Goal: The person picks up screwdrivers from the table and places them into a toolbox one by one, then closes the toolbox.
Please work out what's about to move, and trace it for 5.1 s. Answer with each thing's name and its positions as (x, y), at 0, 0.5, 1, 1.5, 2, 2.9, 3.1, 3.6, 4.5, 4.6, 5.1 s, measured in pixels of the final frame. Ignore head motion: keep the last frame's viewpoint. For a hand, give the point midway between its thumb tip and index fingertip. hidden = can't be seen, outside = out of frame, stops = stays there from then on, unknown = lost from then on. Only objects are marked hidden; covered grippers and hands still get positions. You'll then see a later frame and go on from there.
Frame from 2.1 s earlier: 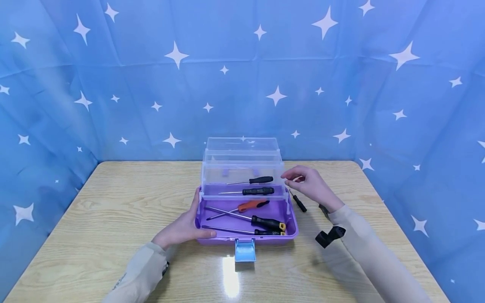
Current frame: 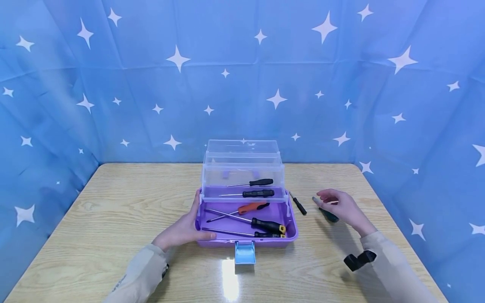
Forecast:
stubby green-handled screwdriver: (326, 212) (326, 212) (326, 210) (326, 209) (326, 208) (322, 206) (321, 205) (317, 202) (311, 190) (310, 189) (308, 183)
right hand: (324, 200) (329, 202) (331, 205) (332, 209) (333, 211) (330, 207) (329, 206) (325, 204) (321, 193) (320, 191) (318, 185)

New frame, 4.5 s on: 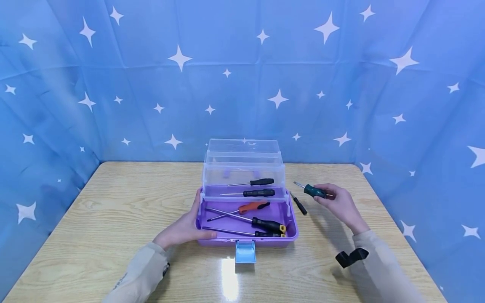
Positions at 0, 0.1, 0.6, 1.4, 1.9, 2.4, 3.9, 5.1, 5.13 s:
stubby green-handled screwdriver: (311, 190) (311, 189) (309, 183) (306, 174) (303, 169) (296, 166) (275, 159) (254, 159) (254, 159)
right hand: (321, 193) (321, 191) (318, 186) (316, 177) (313, 171) (305, 168) (285, 160) (263, 159) (263, 159)

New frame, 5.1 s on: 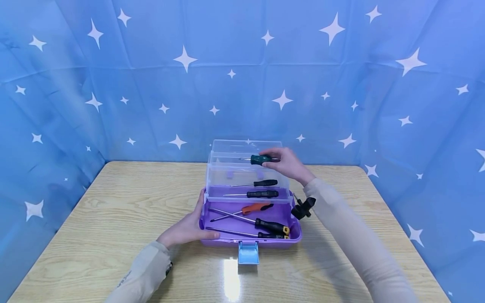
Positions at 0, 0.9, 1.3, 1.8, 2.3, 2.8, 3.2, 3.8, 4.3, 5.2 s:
stubby green-handled screwdriver: (258, 160) (246, 161) stops
right hand: (267, 160) (255, 161) (255, 158) (266, 157) (281, 161) (295, 163) (306, 170) (308, 182) (309, 191) (310, 203)

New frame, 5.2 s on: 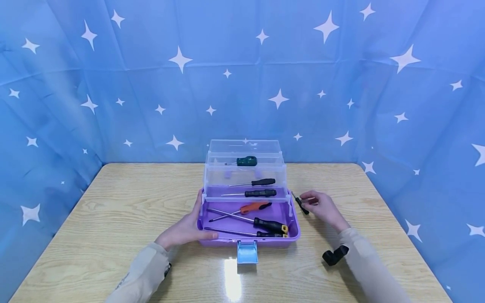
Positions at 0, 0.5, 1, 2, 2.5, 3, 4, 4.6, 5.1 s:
small thin black screwdriver: (300, 204) (299, 202) (299, 202) (303, 195) (302, 186) (301, 174) (284, 159) (272, 155) (268, 155)
right hand: (308, 201) (307, 204) (308, 204) (311, 196) (312, 188) (311, 177) (294, 161) (282, 155) (279, 155)

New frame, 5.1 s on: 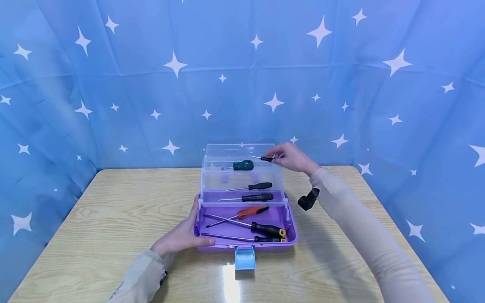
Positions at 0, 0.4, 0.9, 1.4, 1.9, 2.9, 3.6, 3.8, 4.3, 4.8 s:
small thin black screwdriver: (264, 158) (260, 158) (265, 169) stops
right hand: (275, 158) (271, 158) (271, 158) (284, 157) (294, 166) (286, 177) (283, 177) (283, 177) (284, 176) (285, 168)

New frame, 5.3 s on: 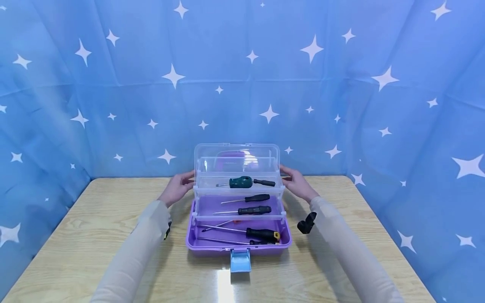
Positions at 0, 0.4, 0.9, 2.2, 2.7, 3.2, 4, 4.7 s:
purple toolbox with clear lid: (239, 204) (239, 203) (239, 204) (239, 204) (239, 204) (239, 205) (239, 208) (239, 214)
left hand: (203, 177) (202, 176) (201, 172) (198, 151) (199, 151) (199, 155) (201, 169) (199, 183)
right hand: (283, 172) (284, 169) (287, 169) (288, 152) (288, 153) (289, 155) (288, 170) (290, 183)

